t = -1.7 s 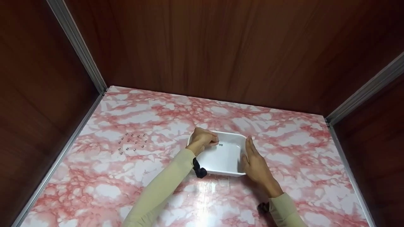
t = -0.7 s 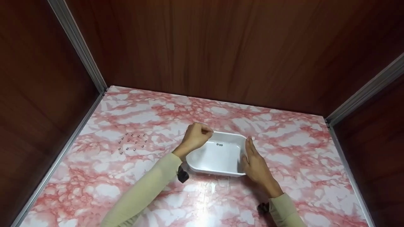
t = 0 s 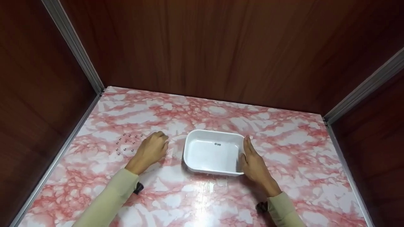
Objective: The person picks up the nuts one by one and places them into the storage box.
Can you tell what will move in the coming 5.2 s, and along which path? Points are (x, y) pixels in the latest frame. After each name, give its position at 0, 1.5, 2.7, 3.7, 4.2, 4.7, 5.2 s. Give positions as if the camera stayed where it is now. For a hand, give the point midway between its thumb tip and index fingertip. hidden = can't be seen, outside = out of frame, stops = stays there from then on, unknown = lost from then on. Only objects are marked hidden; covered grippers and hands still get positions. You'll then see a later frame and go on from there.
small metal nut: (119, 154) hidden hidden hidden (179, 144) (195, 142) (206, 140)
left hand: (170, 139) (121, 155) (130, 155) (163, 144) (181, 138) (199, 136) (210, 135)

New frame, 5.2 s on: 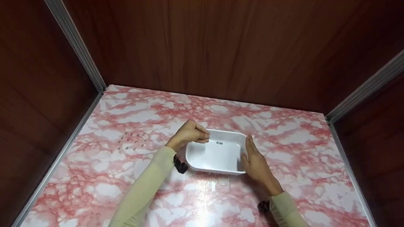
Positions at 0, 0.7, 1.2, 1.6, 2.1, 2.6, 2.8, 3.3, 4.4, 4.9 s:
small metal nut: (208, 139) (213, 139) (213, 144) stops
left hand: (212, 134) (218, 135) (215, 137) (216, 135) (210, 130) (193, 125) (183, 124) (163, 132) (134, 151) (130, 152)

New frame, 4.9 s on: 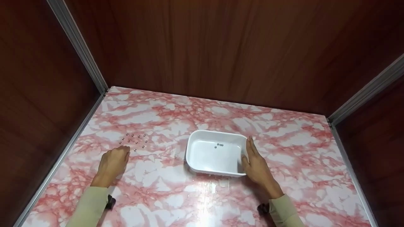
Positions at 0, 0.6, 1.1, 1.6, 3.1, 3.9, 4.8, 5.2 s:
small metal nut: hidden hidden hidden hidden hidden (186, 137) (203, 139) (209, 140)
left hand: (131, 153) (130, 154) (131, 153) (131, 152) (169, 139) (189, 133) (206, 135) (213, 137)

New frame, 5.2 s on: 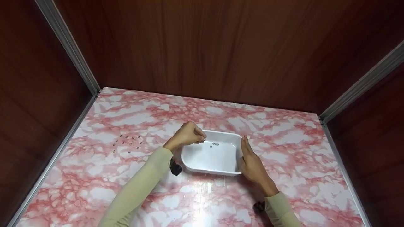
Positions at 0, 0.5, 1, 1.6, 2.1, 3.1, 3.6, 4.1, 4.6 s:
small metal nut: (205, 140) (209, 139) (209, 140) (212, 144) stops
left hand: (208, 136) (213, 135) (213, 136) (213, 135) (211, 133) (185, 128) (165, 132) (145, 139) (134, 147)

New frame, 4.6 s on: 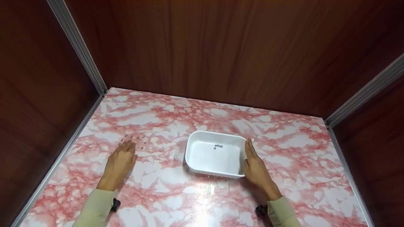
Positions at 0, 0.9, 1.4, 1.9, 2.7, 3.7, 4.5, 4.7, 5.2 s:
small metal nut: hidden hidden hidden hidden hidden hidden (183, 144) (192, 144) (212, 141)
left hand: (139, 147) (137, 153) (137, 155) (137, 154) (140, 150) (161, 141) (187, 140) (195, 139) (216, 138)

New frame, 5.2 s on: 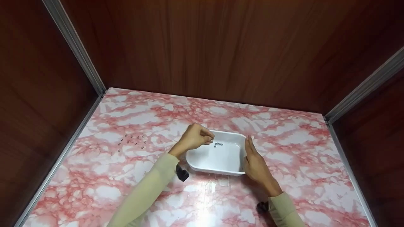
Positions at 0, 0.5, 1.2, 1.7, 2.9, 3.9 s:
small metal nut: (212, 139) (223, 142) (225, 142) (237, 151) (239, 147) (239, 147)
left hand: (216, 136) (227, 137) (230, 140) (229, 138) (213, 132) (154, 139)

